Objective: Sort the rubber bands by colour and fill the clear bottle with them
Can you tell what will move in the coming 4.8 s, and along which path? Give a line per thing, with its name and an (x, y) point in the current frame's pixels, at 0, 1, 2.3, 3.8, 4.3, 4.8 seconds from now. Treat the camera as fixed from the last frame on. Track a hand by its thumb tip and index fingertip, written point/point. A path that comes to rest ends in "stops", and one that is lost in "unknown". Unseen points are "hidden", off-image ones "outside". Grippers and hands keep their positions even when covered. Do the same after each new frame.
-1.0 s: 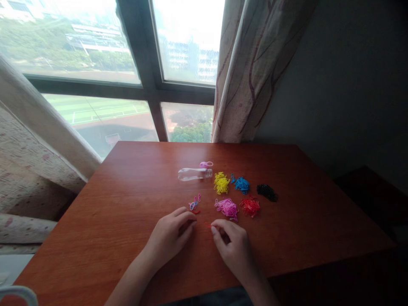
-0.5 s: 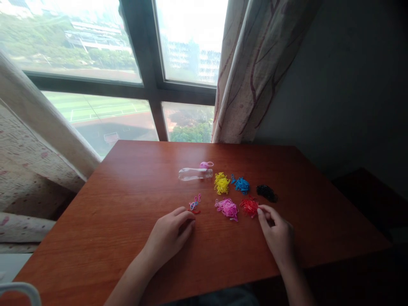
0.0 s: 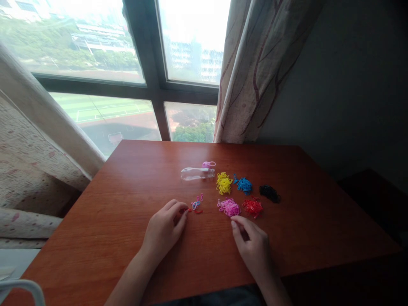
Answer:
red rubber band: (199, 212) (199, 212) hidden (200, 215) (261, 211) (260, 210)
left hand: (186, 212)/(188, 213) (194, 209)/(196, 209) (228, 206)/(231, 203) (184, 211)/(185, 213) stops
right hand: (236, 224)/(231, 222) (220, 228)/(214, 228) (219, 228)/(215, 234) (206, 221)/(202, 224) (265, 214)/(263, 214) (265, 211)/(263, 211)

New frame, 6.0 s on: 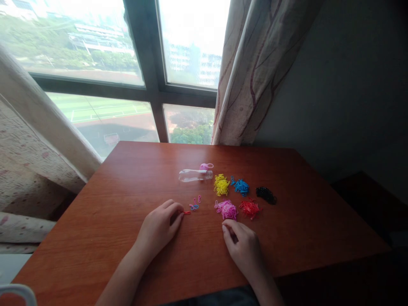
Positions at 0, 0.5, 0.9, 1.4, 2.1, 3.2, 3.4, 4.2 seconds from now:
blue rubber band: (195, 207) (195, 207) (195, 207) (196, 204) (198, 213) (247, 186) (247, 185) hidden
left hand: (182, 213)/(182, 217) (190, 210)/(192, 210) (190, 208)/(191, 212) (192, 208)/(192, 210) (194, 212)/(198, 213) (187, 210)/(189, 213) (187, 210)/(190, 213) (196, 210)/(197, 212)
right hand: (226, 227)/(222, 228) (227, 228)/(222, 229) (227, 227)/(222, 228) (227, 228)/(222, 229) (222, 228)/(217, 228) (251, 187)/(249, 186) (251, 187)/(250, 185) (222, 229)/(216, 227)

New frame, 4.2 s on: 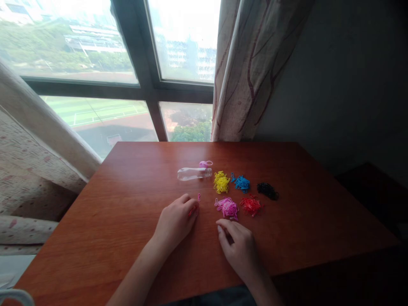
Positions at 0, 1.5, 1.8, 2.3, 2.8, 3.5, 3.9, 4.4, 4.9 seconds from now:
red rubber band: (191, 212) (190, 212) (190, 214) (188, 214) (211, 223) (259, 208) hidden hidden hidden
pink rubber band: hidden (194, 202) (194, 202) (194, 202) (194, 202) (194, 202) (194, 202) (195, 202) (212, 206)
left hand: (196, 209)/(197, 210) (189, 212)/(190, 213) (185, 217)/(185, 219) (183, 217)/(186, 218) (183, 216)/(185, 219) (183, 216)/(185, 219) (186, 213)/(188, 209) (190, 203)/(189, 207) (210, 208)/(213, 212)
right hand: (223, 227)/(216, 225) (219, 230)/(212, 230) (218, 230)/(212, 230) (194, 217)/(191, 212) (214, 225)/(212, 231) (264, 209)/(263, 210) (223, 232)/(217, 235) stops

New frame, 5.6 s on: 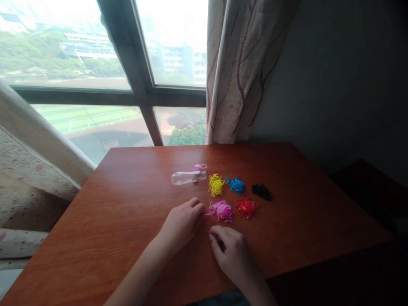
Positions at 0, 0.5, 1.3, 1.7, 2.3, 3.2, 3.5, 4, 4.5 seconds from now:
pink rubber band: hidden hidden (197, 203) (198, 203) (214, 208) hidden hidden hidden hidden
left hand: (202, 213)/(202, 216) (202, 202)/(205, 202) (195, 204)/(193, 207) (193, 202)/(192, 205) (210, 214)/(213, 215) (207, 223)/(219, 222) (204, 220)/(212, 219) (205, 219)/(212, 218) (206, 216)/(208, 217)
right hand: (215, 236)/(210, 238) (215, 236)/(210, 239) (215, 236)/(210, 238) (215, 235)/(210, 238) (216, 236)/(211, 239) (240, 227)/(235, 229) (238, 224)/(232, 224) (235, 230)/(227, 227) (239, 227)/(231, 225)

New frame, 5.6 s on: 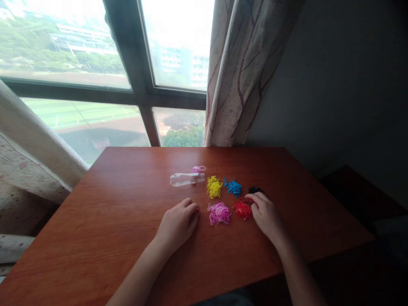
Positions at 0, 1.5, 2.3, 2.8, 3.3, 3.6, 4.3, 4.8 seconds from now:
clear plastic bottle: (187, 179) (187, 179) (187, 179) (187, 179) (190, 179) (190, 181) (189, 188) (185, 195)
left hand: (196, 213)/(199, 216) (196, 212)/(200, 215) (190, 223)/(197, 222) (181, 222)/(191, 219) (192, 185)/(194, 174) (192, 187)/(194, 176) (191, 194)/(191, 183) (184, 199)/(184, 189)
right hand: (255, 204)/(244, 198) (218, 178)/(210, 178) (192, 226)/(187, 229) (189, 235)/(179, 225) (189, 236)/(178, 231) (188, 237)/(178, 233) (188, 236)/(178, 234) (182, 240)/(186, 254)

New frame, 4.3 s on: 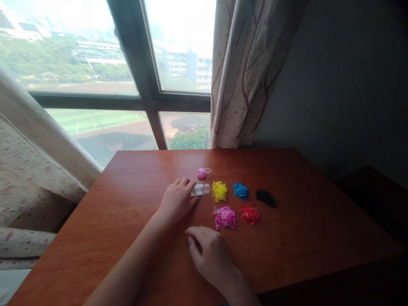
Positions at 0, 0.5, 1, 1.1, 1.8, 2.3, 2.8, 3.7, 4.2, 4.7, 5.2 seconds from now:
clear plastic bottle: (194, 190) (191, 197) (185, 202) (184, 202) (184, 207) (189, 210) (192, 212) (194, 214) (198, 216) (216, 221) (217, 217)
bunch of pink rubber bands: (225, 218) (225, 218) (225, 218) (225, 218) (225, 218) (222, 217) (220, 215) (227, 214) (232, 208) (232, 200) (232, 199)
left hand: (196, 197)/(196, 185) (189, 202)/(189, 192) (191, 209)/(191, 200) (191, 209)/(190, 202) (191, 213)/(187, 205) (192, 217)/(193, 205) (193, 219)/(194, 211) (193, 222)/(196, 211) (196, 225)/(200, 214) (212, 233)/(217, 221) (216, 226)/(218, 214)
right hand: (193, 240)/(183, 237) (187, 244)/(191, 258) (185, 249)/(186, 255) (184, 251)/(189, 261) (217, 245)/(210, 246) (211, 216)/(221, 203) (211, 210)/(220, 208) (218, 204)/(219, 210) (230, 188)/(231, 193) (231, 179)/(230, 185) (237, 179)/(236, 189)

